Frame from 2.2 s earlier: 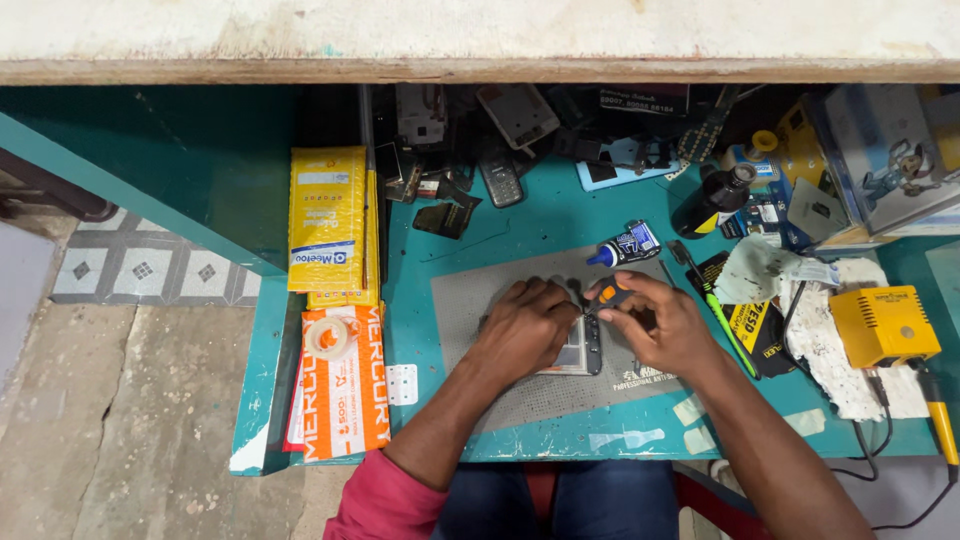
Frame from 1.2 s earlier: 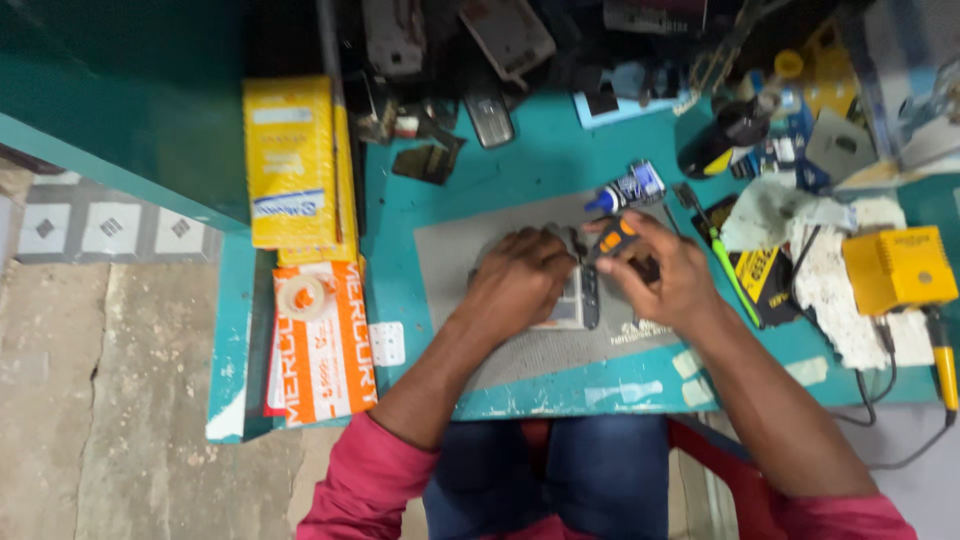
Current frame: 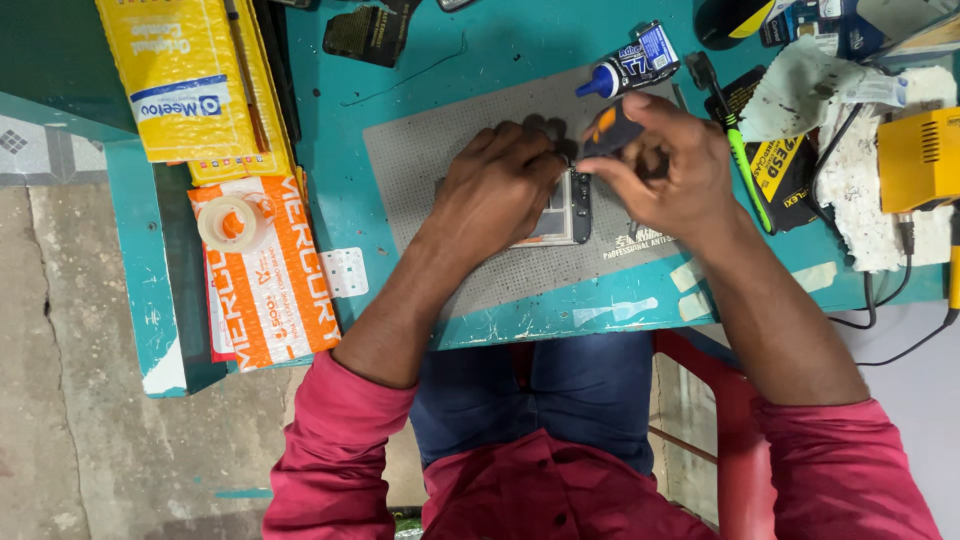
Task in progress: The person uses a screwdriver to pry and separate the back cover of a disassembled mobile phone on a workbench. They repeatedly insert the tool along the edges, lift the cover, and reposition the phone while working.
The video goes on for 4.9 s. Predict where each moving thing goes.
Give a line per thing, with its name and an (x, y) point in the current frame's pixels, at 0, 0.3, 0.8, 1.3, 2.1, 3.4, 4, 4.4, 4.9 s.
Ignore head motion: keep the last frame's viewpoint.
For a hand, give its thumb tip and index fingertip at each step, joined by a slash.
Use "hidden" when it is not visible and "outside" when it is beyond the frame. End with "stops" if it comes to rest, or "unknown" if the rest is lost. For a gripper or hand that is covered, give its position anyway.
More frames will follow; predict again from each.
right hand: (588, 165)/(637, 106) (592, 162)/(635, 102) (584, 164)/(642, 88) (583, 182)/(640, 118) (592, 178)/(638, 100) (581, 184)/(631, 103) (583, 173)/(637, 107) (581, 184)/(628, 119) (576, 157)/(613, 110)

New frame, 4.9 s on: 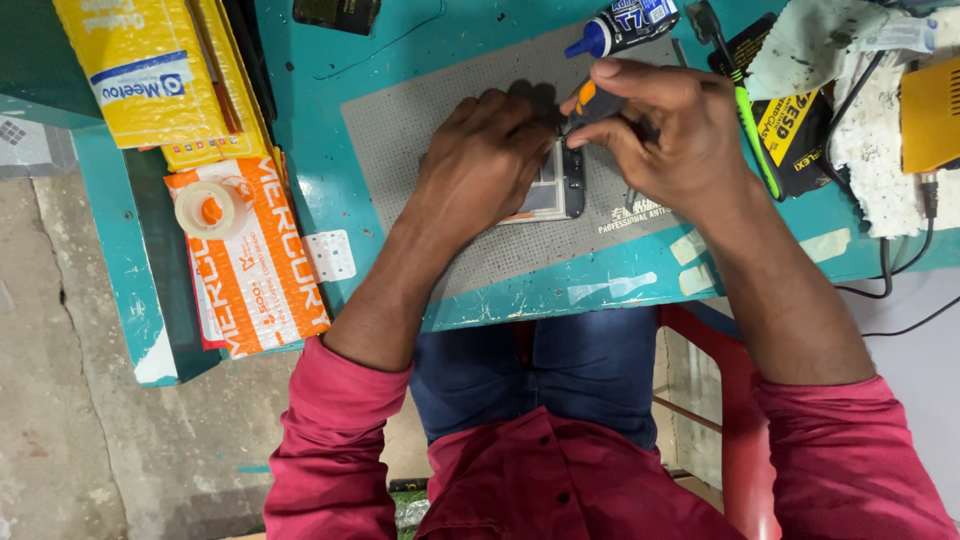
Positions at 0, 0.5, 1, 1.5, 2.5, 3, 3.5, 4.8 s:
black and orange screwdriver: (594, 104) (597, 85) (604, 88) (591, 94) (599, 61) (584, 69) stops
disassembled mobile phone: (518, 181) (520, 170) (524, 169) (524, 166) (500, 108) (479, 148) (514, 165) (534, 41)
left hand: (543, 150)/(543, 136) (544, 128)/(552, 111) (545, 131)/(550, 119) (543, 130)/(551, 119) (462, 67)/(467, 63) (474, 79)/(533, 127) (519, 113)/(567, 167) (444, 36)/(468, 115)
right hand: (572, 125)/(610, 72) (570, 109)/(623, 44) (595, 125)/(623, 50) (589, 105)/(621, 47) (588, 117)/(596, 91) (581, 132)/(581, 109) (608, 125)/(608, 87) (584, 145)/(575, 137)

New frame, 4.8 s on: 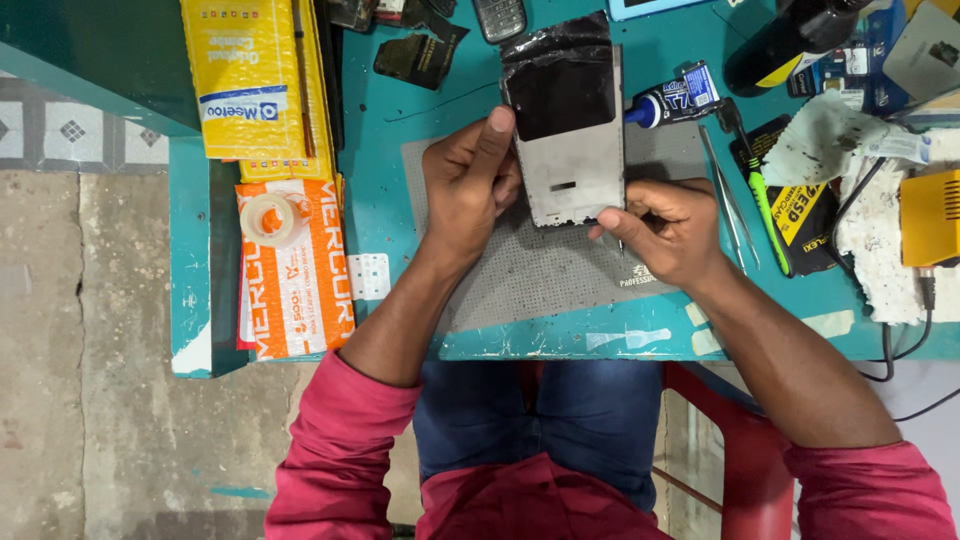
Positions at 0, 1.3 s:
disassembled mobile phone: (567, 127) (530, 187)
left hand: (497, 117)/(506, 179) (461, 244)/(460, 242)
right hand: (602, 214)/(594, 207) (581, 222)/(606, 240)

